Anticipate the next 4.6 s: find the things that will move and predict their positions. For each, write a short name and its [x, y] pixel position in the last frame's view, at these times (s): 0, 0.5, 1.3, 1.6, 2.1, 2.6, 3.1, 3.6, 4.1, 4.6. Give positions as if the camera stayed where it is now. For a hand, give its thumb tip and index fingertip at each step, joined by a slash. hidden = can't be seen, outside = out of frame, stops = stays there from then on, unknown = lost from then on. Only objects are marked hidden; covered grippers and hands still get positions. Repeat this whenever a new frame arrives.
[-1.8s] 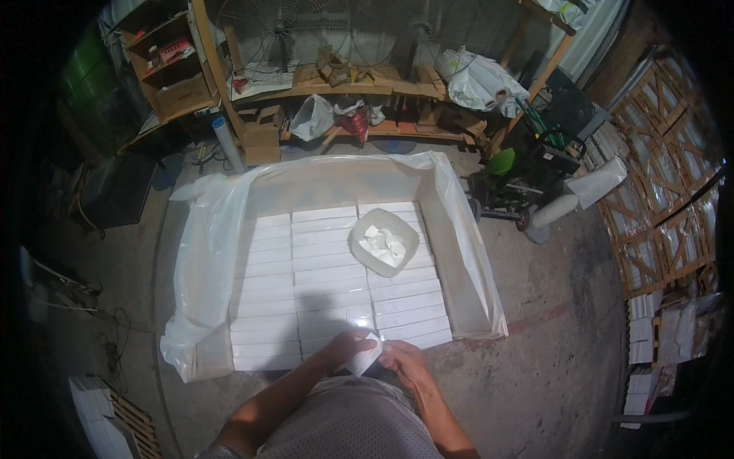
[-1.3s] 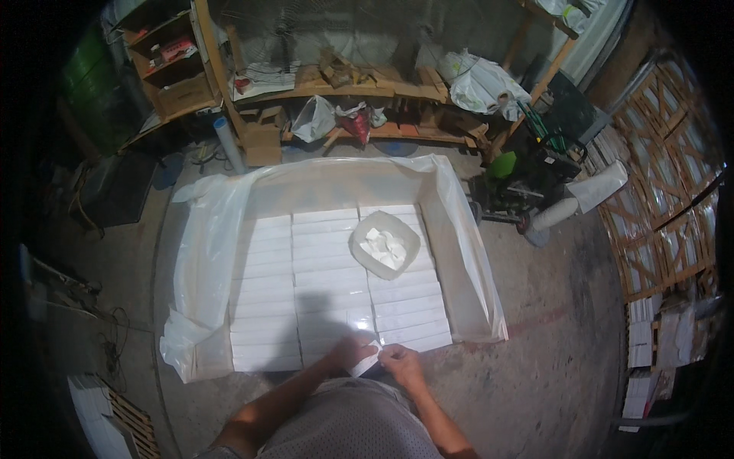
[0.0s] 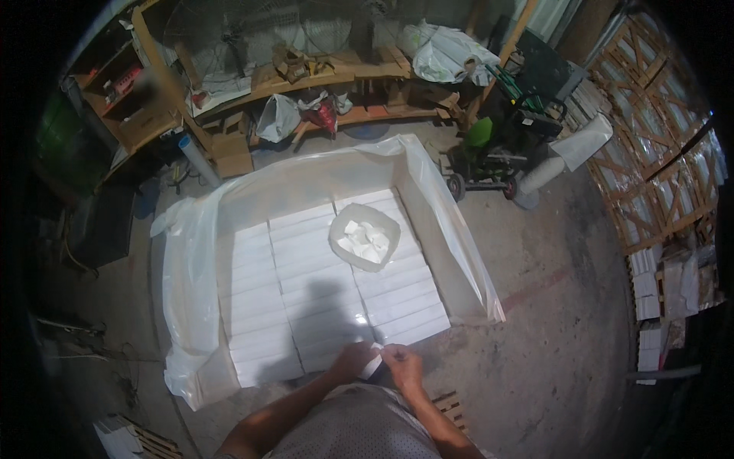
white adhesive label: [372, 364] [384, 343] [425, 340] [411, 341] [399, 339] stops
left hand: [375, 361]/[377, 351] [383, 348]/[385, 349] [358, 253]/[353, 255] [375, 274]/[368, 273] [384, 358]/[382, 361] [387, 350]/[380, 353] stops
right hand: [385, 351]/[388, 349] [390, 343]/[388, 344] [427, 350]/[426, 352] [413, 355]/[414, 356] [405, 350]/[406, 352] [408, 349]/[408, 352] [407, 345]/[407, 348] [407, 345]/[409, 348] [406, 344]/[408, 348] [414, 347]/[414, 352]

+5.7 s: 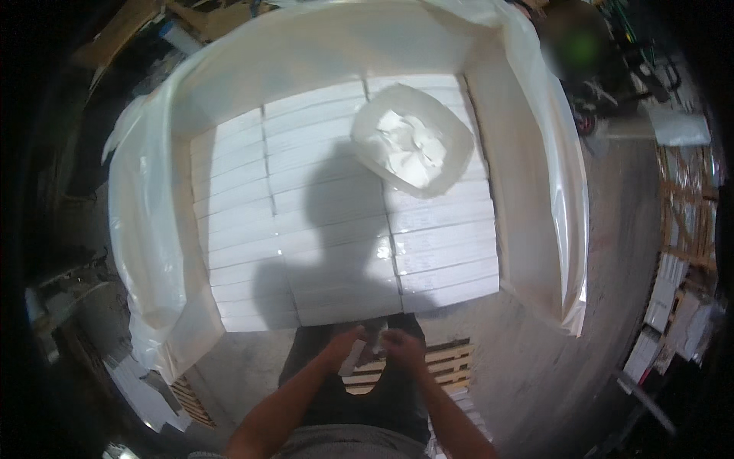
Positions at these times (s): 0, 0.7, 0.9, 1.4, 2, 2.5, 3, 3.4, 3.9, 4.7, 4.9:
white adhesive label: [352, 357] [293, 378] [289, 388] [351, 391] [321, 394] [313, 404] [313, 407] [323, 393] [320, 390] [348, 367] [374, 366]
left hand: [360, 327]/[371, 340] [285, 356]/[307, 371] [295, 371]/[310, 378] [339, 395]/[337, 366] [315, 380]/[325, 365] [311, 401]/[315, 377] [312, 412]/[316, 387] [323, 391]/[322, 376] [316, 390]/[323, 364] [320, 359]/[338, 358] [346, 357]/[353, 347]
right hand: [385, 341]/[387, 336] [309, 366]/[313, 372] [299, 372]/[304, 382] [364, 372]/[364, 371] [341, 395]/[336, 396] [329, 408]/[331, 396] [335, 402]/[335, 392] [339, 388]/[342, 381] [347, 384]/[349, 371] [351, 368]/[354, 364] [350, 368]/[355, 360]

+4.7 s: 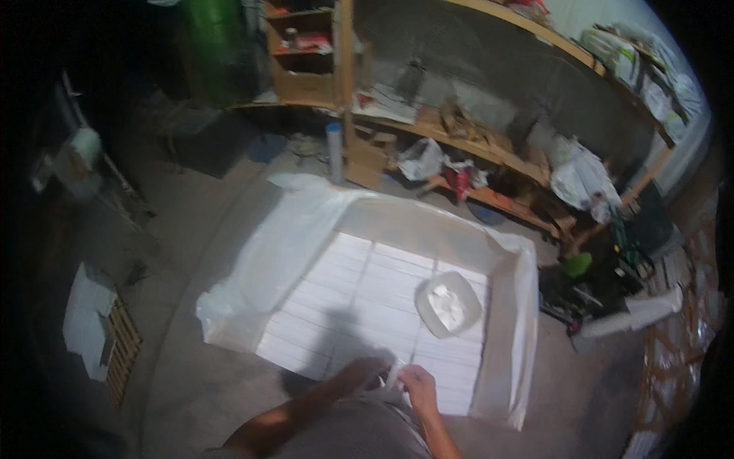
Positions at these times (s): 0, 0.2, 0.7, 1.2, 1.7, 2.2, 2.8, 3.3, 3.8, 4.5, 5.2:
white adhesive label: [392, 376] [403, 382] [417, 368] [429, 385] [415, 367] [370, 381] [346, 384] [344, 385] [341, 386] stops
left hand: [380, 368]/[384, 375] [390, 375]/[392, 375] [388, 371]/[389, 366] [431, 309]/[426, 308] [406, 356]/[396, 355] [350, 393]/[347, 396] [335, 396]/[331, 403] [334, 395]/[332, 403] [329, 395]/[328, 399] [325, 385]/[322, 386] [327, 388]/[315, 388]
right hand: [398, 373]/[397, 375] [398, 372]/[398, 374] [430, 371]/[430, 372] [434, 394]/[430, 397] [419, 379]/[419, 383] [378, 390]/[377, 393] [359, 392]/[356, 395] [356, 395]/[352, 398] [355, 397]/[354, 400] [347, 398]/[348, 400] [345, 399]/[347, 401]

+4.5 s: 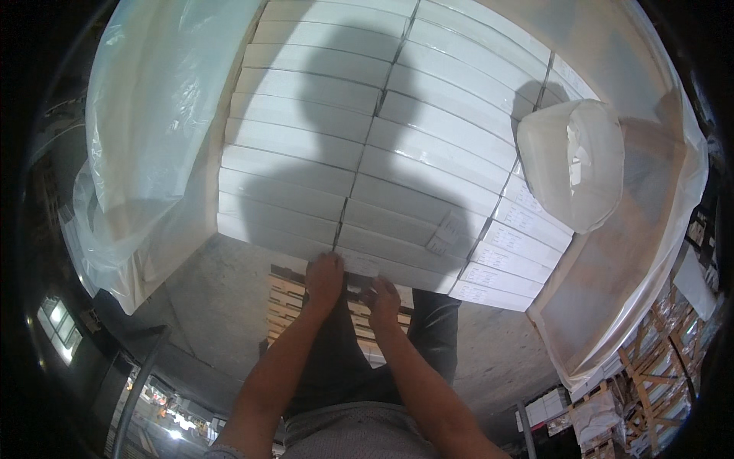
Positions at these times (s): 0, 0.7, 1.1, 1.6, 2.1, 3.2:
white adhesive label: hidden hidden hidden hidden [359, 346] [431, 426]
left hand: [340, 261]/[335, 260] [344, 265]/[324, 267] [340, 268]/[325, 275] [329, 272]/[319, 275] [361, 302]/[382, 316] [457, 439]/[468, 404]
right hand: [376, 280]/[377, 277] [372, 281]/[376, 276] [392, 281]/[393, 281] [382, 268]/[383, 273] [376, 335]/[382, 312] [487, 420]/[481, 401]

